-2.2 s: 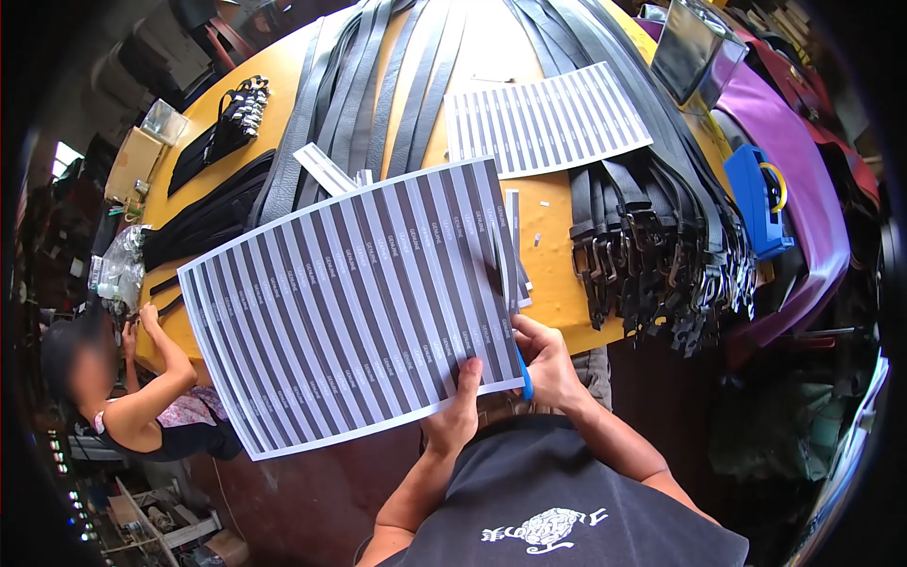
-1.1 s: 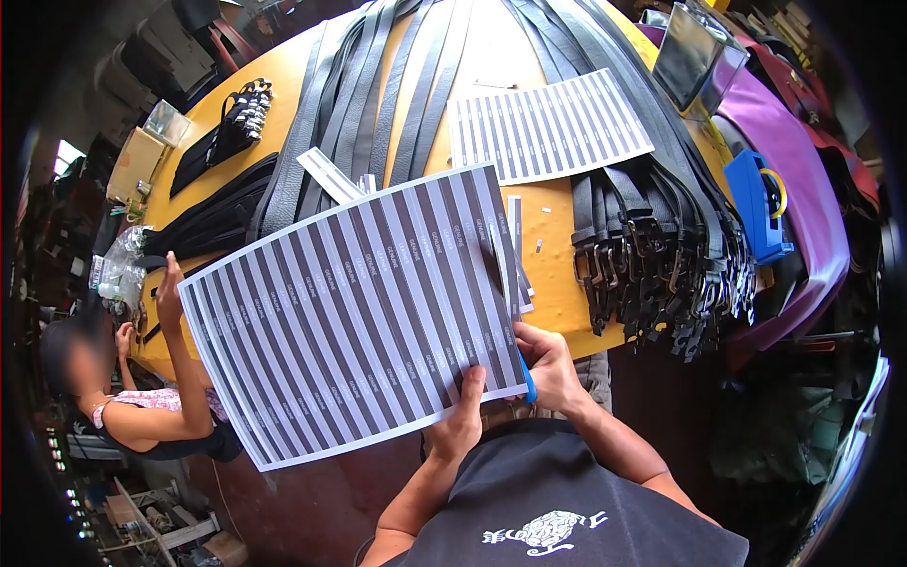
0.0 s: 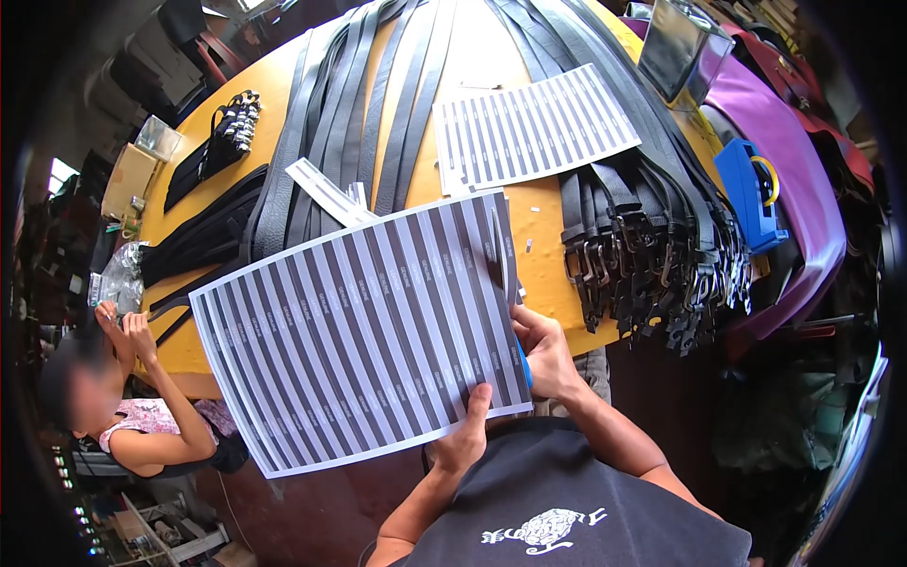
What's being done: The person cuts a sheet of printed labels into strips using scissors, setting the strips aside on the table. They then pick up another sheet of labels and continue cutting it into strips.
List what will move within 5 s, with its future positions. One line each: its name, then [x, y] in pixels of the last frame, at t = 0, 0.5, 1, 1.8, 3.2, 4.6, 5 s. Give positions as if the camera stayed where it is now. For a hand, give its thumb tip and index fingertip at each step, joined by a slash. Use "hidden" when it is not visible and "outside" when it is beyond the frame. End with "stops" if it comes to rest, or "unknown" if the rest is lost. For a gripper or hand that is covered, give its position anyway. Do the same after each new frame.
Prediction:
striped label sheet: [366, 335] [364, 336] [364, 337] [366, 341] [321, 340] [423, 268] [417, 267]
blue-handled scissors: [514, 329] [513, 323] [510, 321] [509, 305] [438, 180] [530, 366] [529, 364]
left hand: [484, 388]/[459, 364] [481, 391]/[458, 366] [481, 393]/[454, 368] [485, 396]/[462, 376] [414, 363]/[408, 356] [501, 317]/[489, 304] [502, 315]/[490, 304]
right hand: [487, 362]/[487, 307] [485, 361]/[484, 313] [484, 356]/[484, 316] [483, 342]/[483, 301] [471, 206]/[467, 194] [503, 418]/[510, 361] [503, 415]/[509, 357]

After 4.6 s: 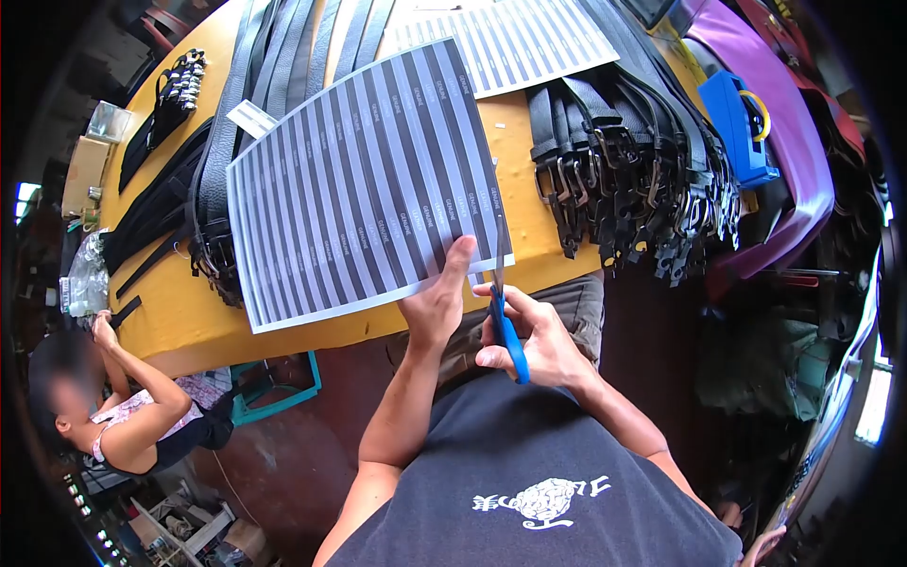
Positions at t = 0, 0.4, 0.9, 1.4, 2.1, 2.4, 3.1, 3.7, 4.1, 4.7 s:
striped label sheet: [368, 191] [361, 190] [358, 192] [353, 192] [349, 193] [350, 191] [343, 194] [363, 218] [360, 250] [340, 256]
left hand: [464, 241]/[449, 227] [465, 239]/[450, 227] [467, 240]/[449, 229] [467, 237]/[449, 225] [465, 240]/[444, 224] [468, 240]/[446, 224] [466, 240]/[447, 224] [418, 258]/[428, 254] [423, 277]/[430, 270] [430, 279]/[420, 276]
right hand: [475, 361]/[478, 293] [475, 357]/[478, 289] [475, 355]/[479, 289] [474, 354]/[478, 286] [473, 355]/[477, 286] [474, 352]/[477, 290] [476, 344]/[478, 289] [479, 345]/[481, 305] [479, 358]/[485, 334] [478, 353]/[481, 323]

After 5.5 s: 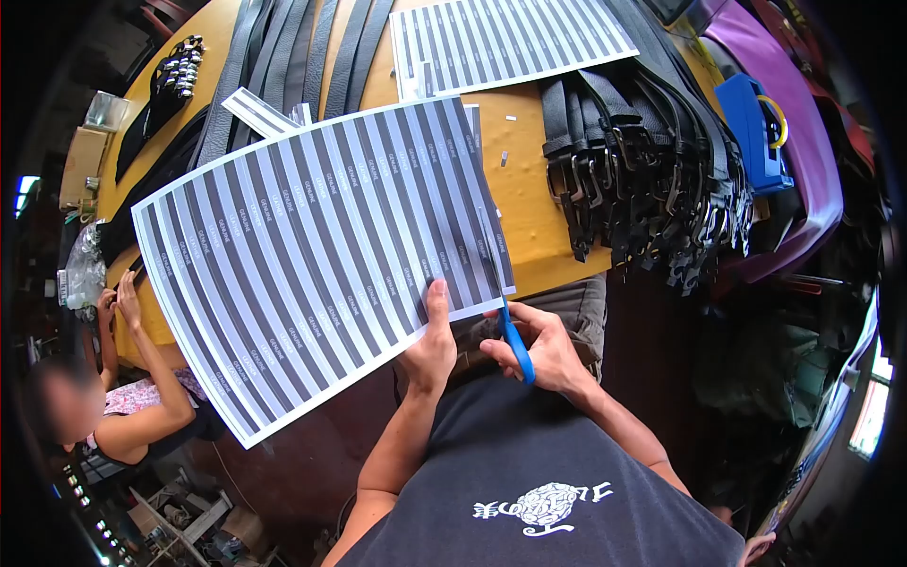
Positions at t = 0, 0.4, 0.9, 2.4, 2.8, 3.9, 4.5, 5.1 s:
striped label sheet: [326, 258] [326, 260] [326, 259] [349, 258] [354, 256] [353, 256] [352, 259] [357, 264]
blue-handled scissors: [506, 312] [505, 311] [504, 307] [521, 298] [522, 300] [523, 299] [520, 295] [523, 285]
left hand: [435, 286]/[421, 271] [437, 287]/[418, 271] [435, 286]/[422, 273] [454, 313]/[433, 293] [455, 318]/[432, 297] [455, 320]/[428, 296] [456, 321]/[432, 299] [461, 331]/[429, 304]
right hand: [485, 349]/[487, 320] [483, 349]/[487, 321] [483, 349]/[486, 321] [501, 344]/[502, 269] [503, 340]/[500, 268] [504, 334]/[501, 271] [500, 341]/[502, 271] [496, 321]/[499, 258]

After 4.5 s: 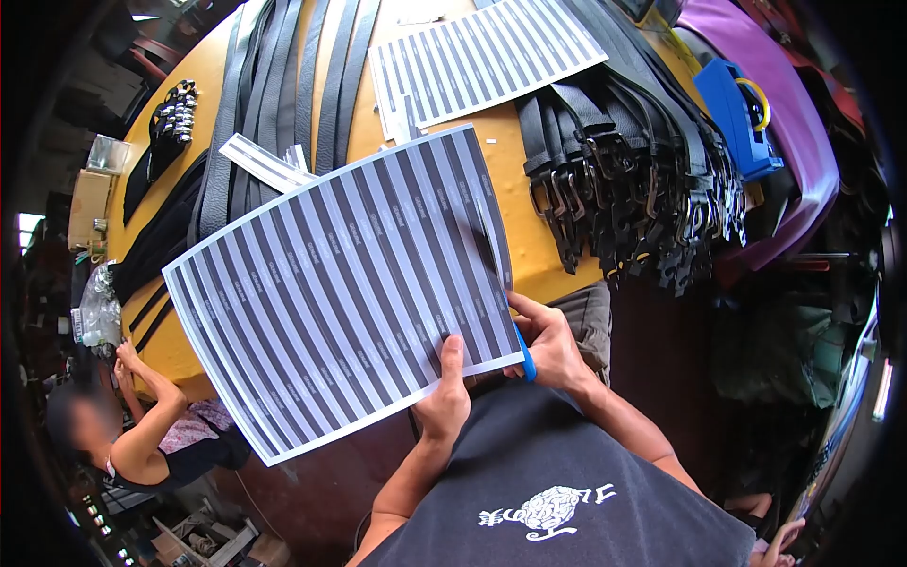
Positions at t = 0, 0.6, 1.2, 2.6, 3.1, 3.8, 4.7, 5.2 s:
striped label sheet: [350, 292] [356, 296] [355, 297] [357, 306] stops
blue-handled scissors: [512, 312] [513, 302] [509, 303] [506, 302] [501, 296] [505, 291] [498, 287] [498, 285]
left hand: [452, 342]/[428, 323] [458, 351]/[426, 327] [456, 352]/[425, 326] [459, 359]/[429, 335] [458, 360]/[435, 337] stops
right hand: [495, 358]/[493, 290] [488, 340]/[489, 279] [486, 336]/[485, 276] [481, 336]/[482, 279] [480, 324]/[478, 268] [481, 321]/[483, 260] [477, 320]/[477, 266] [475, 315]/[477, 266]

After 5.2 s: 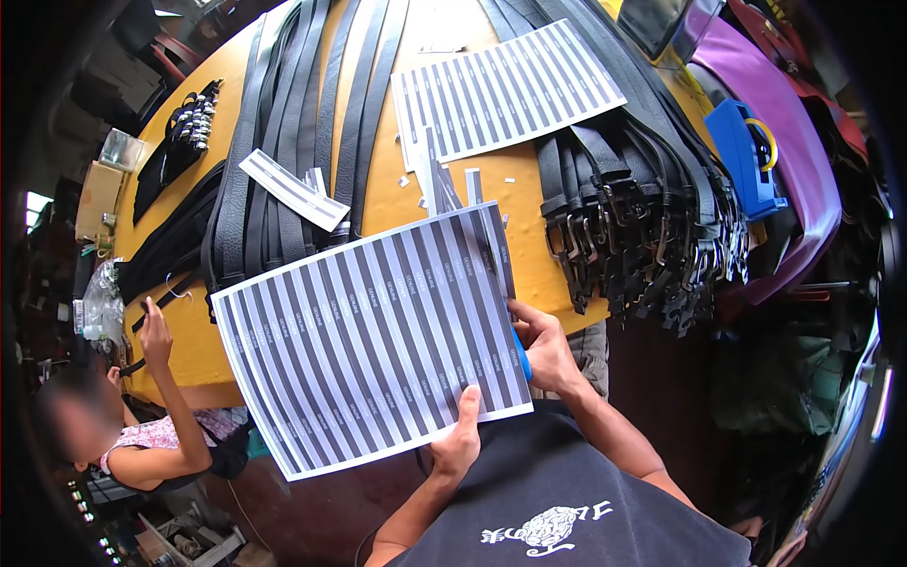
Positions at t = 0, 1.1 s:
blue-handled scissors: [512, 323] [500, 304]

